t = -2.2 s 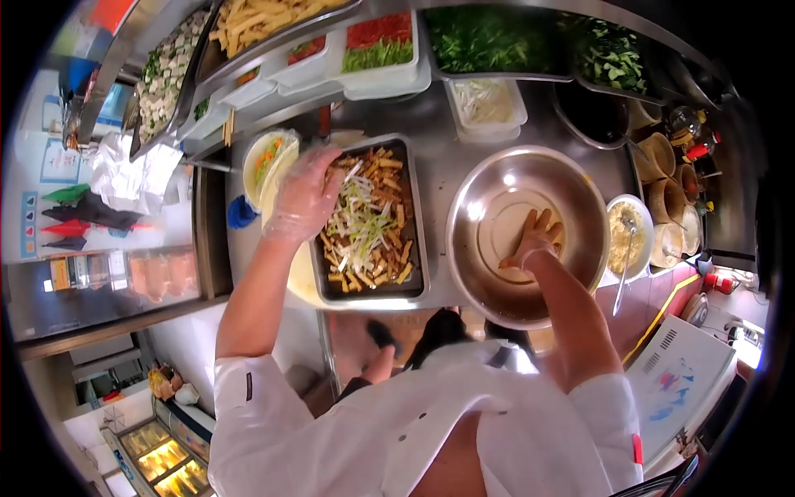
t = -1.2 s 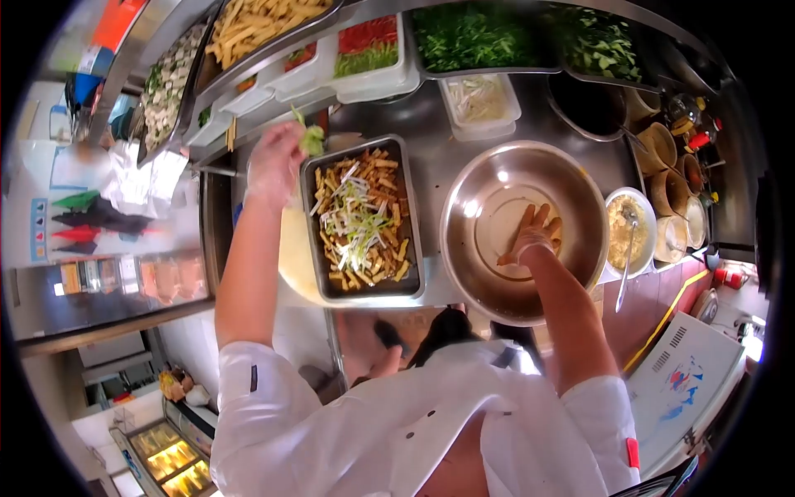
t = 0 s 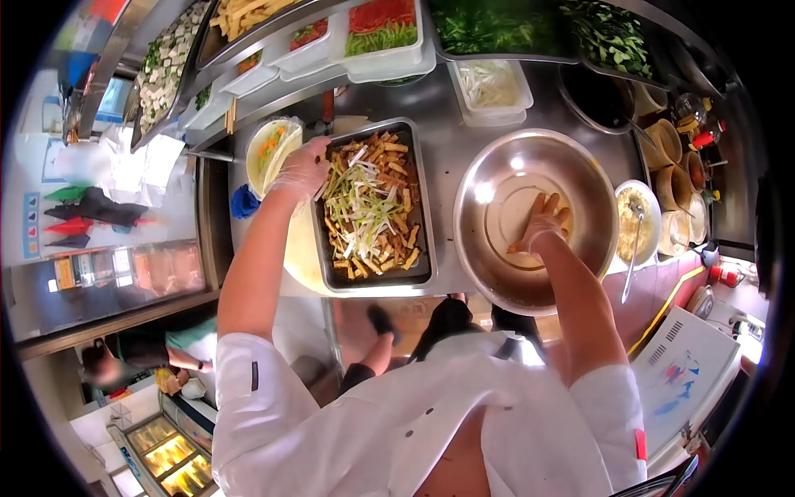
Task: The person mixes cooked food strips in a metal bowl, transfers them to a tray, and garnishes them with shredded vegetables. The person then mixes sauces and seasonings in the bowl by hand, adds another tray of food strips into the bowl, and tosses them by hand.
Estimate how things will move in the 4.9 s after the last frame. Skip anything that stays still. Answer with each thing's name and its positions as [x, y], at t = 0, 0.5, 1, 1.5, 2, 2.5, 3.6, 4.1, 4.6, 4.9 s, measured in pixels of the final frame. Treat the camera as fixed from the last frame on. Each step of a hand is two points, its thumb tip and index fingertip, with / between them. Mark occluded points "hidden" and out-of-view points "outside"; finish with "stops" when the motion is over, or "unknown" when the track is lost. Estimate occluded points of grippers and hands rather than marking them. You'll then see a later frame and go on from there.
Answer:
metal tray of seasoned, garnished food strips: [373, 205] [373, 205] [373, 205] [373, 205] [373, 205] [373, 205] [373, 205] [367, 207] [438, 206] [541, 28]
handful of red pepper shreds: hidden hidden [363, 19] [316, 114] [349, 219] [364, 204] [364, 204] [364, 205] [453, 202] outside
left hand: [326, 160]/[327, 142] [396, 14]/outside outside [306, 112]/[307, 109] [350, 225]/[347, 216] [338, 215]/[339, 210] [319, 257]/[316, 253] [347, 282]/[346, 294] [367, 333]/[379, 326] [517, 176]/[505, 193]

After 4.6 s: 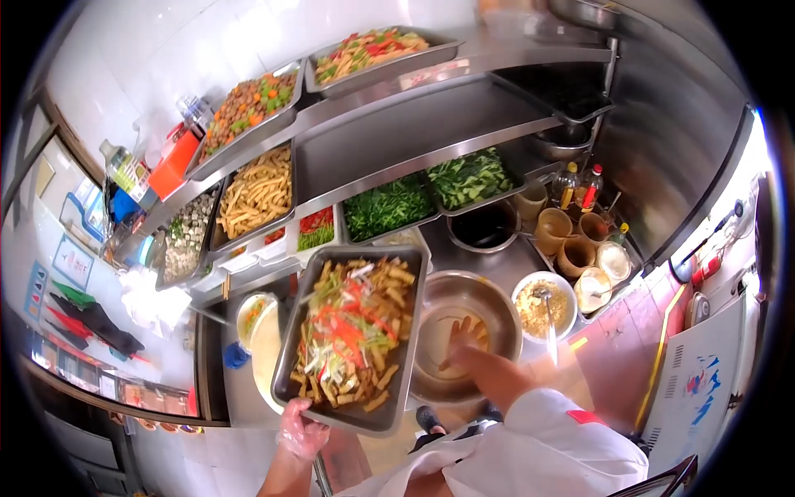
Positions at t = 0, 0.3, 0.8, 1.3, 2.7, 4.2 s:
metal tray of seasoned, garnished food strips: [353, 335] [380, 216] [356, 150] [356, 164] stops
handful of red pepper shreds: [349, 326] [374, 199] [356, 136] stops
metal tray of plain yellow food strips: [256, 193] [256, 193] [256, 193] [256, 197] [313, 349] [313, 349]
large steel mixing bowl: [455, 335] [455, 335] [455, 335] [455, 335] [453, 344] [450, 302]
metal chili oil ladle: [519, 234] [519, 234] [519, 234] hidden hidden [506, 212]
left hand: [307, 399]/[315, 397] [334, 294]/[337, 303] [338, 194]/[347, 205] [248, 230]/[251, 234] [357, 407]/[361, 409] [432, 355]/[431, 363]
right hand: [443, 369]/[457, 321] [463, 364]/[460, 343] [462, 369]/[457, 348] [464, 369]/[466, 352] [455, 364]/[460, 340] [505, 203]/[508, 206]

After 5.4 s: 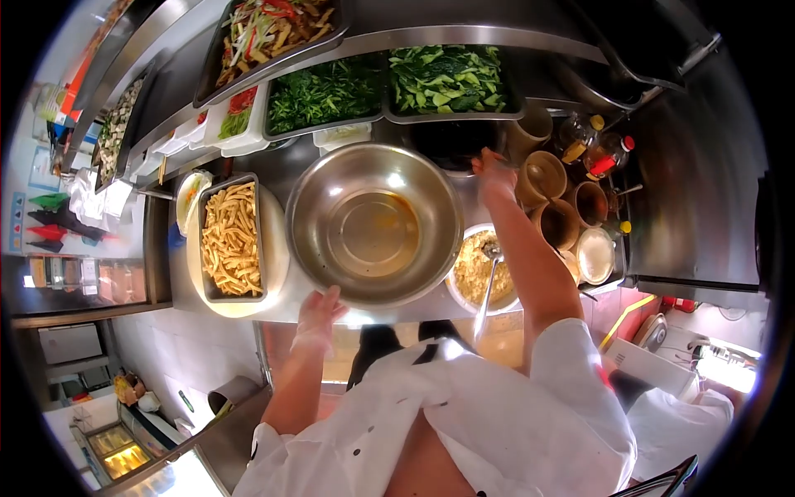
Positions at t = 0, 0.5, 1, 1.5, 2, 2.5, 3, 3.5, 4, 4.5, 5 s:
large steel mixing bowl: [375, 224] [365, 225] [353, 229] [366, 224] [355, 231] [358, 229] [372, 224] [364, 257] [482, 260] [523, 266] [513, 276]
metal chili oil ladle: [472, 158] [451, 158] [410, 221] [468, 153] [406, 204] [467, 163] [500, 174] [500, 174] hidden hidden hidden
small metal sauce ladle: [547, 201] [547, 201] [547, 201] [547, 201] [547, 201] [547, 201] [547, 201] [547, 201] [571, 215] [589, 211] [549, 242]
left hand: [338, 285]/[335, 289] [334, 286]/[332, 280] [326, 282]/[328, 284] [335, 282]/[335, 280] [325, 283]/[329, 285] [329, 281]/[330, 286] [336, 284]/[332, 286] [292, 285]/[293, 274] [399, 287]/[392, 272] [465, 275]/[452, 256] [473, 270]/[465, 274]
right hand: [483, 149]/[483, 155] [478, 164]/[477, 163] [454, 241]/[452, 237] [479, 162]/[483, 158] [446, 250]/[437, 241] [488, 185]/[486, 181] [488, 185]/[475, 193] [539, 275]/[555, 274] [581, 226]/[582, 227] [594, 219]/[589, 227] [575, 304]/[575, 294]

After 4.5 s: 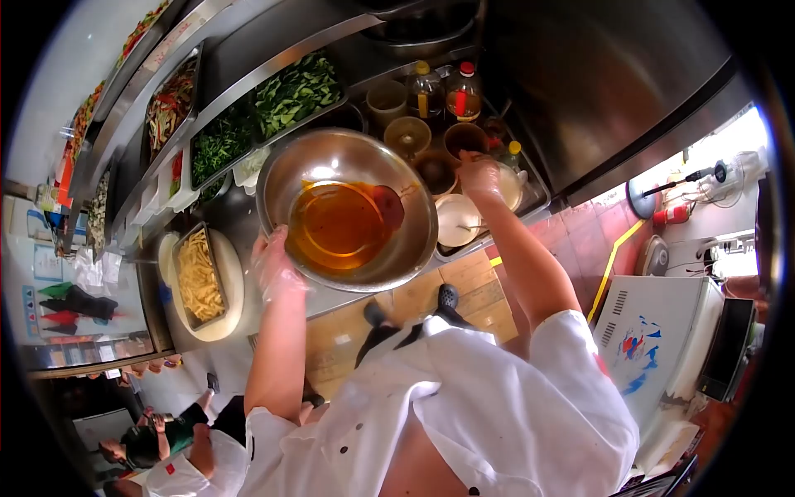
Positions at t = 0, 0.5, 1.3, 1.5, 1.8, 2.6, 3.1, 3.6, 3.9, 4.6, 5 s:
large steel mixing bowl: [347, 210] [309, 215] [333, 207] [326, 210] [308, 215] [338, 204] [331, 206] [314, 212] [325, 208] [346, 208] [348, 208]
small metal sauce ladle: [465, 149] [335, 187] [461, 158] [457, 153] [348, 201] [467, 149] [475, 140] [370, 222] [439, 177] [429, 145] [429, 145]
left hand: [282, 227]/[278, 219] [280, 220]/[280, 226] [283, 224]/[282, 222] [284, 225]/[283, 226] [284, 224]/[284, 234] [284, 227]/[281, 217] [283, 226]/[281, 221] [281, 225]/[278, 229] [284, 225]/[280, 229] [282, 227]/[276, 212] [282, 228]/[274, 211]
right hand: [460, 152]/[463, 162] [383, 221]/[374, 211] [456, 170]/[457, 177] [459, 158]/[467, 167] [388, 213]/[382, 208] [471, 155]/[476, 153] [491, 133]/[496, 142] [390, 240]/[385, 234] [464, 190]/[465, 186] [483, 233]/[500, 224] [484, 225]/[484, 222]

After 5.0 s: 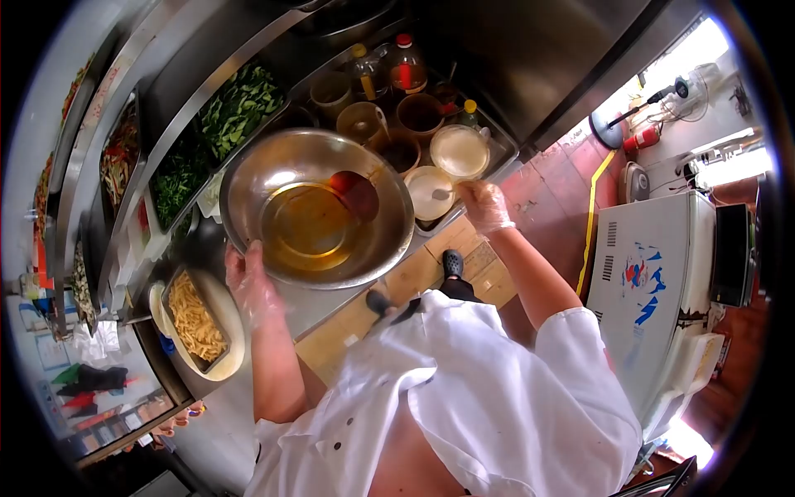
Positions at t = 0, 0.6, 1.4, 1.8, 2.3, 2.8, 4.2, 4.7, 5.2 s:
small metal seasoning spoon: [448, 193] [450, 188] [443, 191] [448, 187] [452, 181] [450, 178] [479, 159] [398, 173] [470, 151]
left hand: [256, 246]/[243, 231] [257, 249]/[244, 235] [258, 249]/[250, 246] [261, 247]/[260, 252] [258, 248]/[250, 236] stops
right hand: [458, 189]/[457, 187] [474, 180]/[472, 184] [457, 185]/[459, 183] [462, 178]/[467, 188] [479, 170]/[476, 173] [480, 169]/[476, 171] [498, 153]/[492, 164] [431, 168]/[427, 176] [488, 157]/[487, 153]

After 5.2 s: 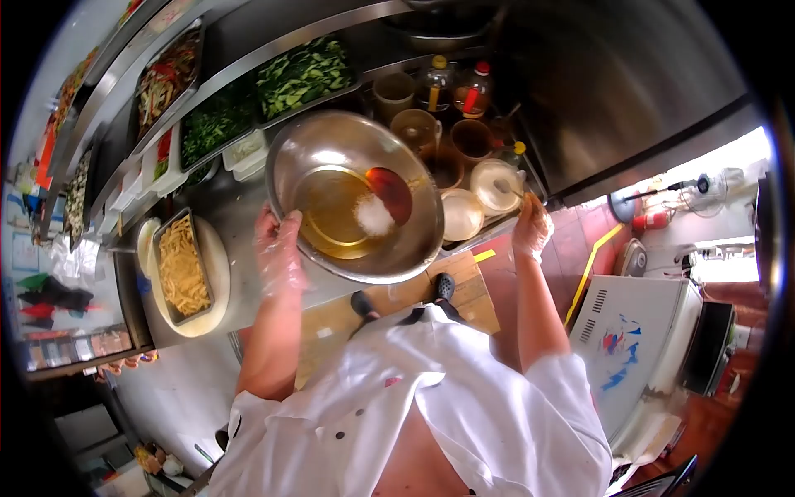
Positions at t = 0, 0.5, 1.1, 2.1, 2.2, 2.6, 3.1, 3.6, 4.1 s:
large steel mixing bowl: [354, 196] [360, 197] [340, 207] [293, 245] stops
small metal seasoning spoon: [509, 189] [513, 190] [477, 211] [471, 221] stops
oil bottle with yellow cap: [436, 84] [436, 84] [436, 84] [436, 84] [436, 84] [422, 87] [301, 134] [210, 292] [202, 283]
left hand: [295, 215]/[288, 202] [294, 217]/[283, 200] [266, 240]/[261, 227] [390, 165]/[378, 144] [430, 130]/[420, 113] [430, 90]/[424, 88] [250, 133]/[253, 133] [259, 282]/[241, 284] [255, 275]/[236, 276]
right hand: [527, 199]/[526, 196] [540, 191]/[532, 202] [496, 213]/[498, 208] [547, 256]/[546, 256] [548, 283]/[546, 286] [552, 332]/[548, 335] [549, 302]/[547, 307] [528, 307]/[529, 312] [524, 326]/[523, 331]

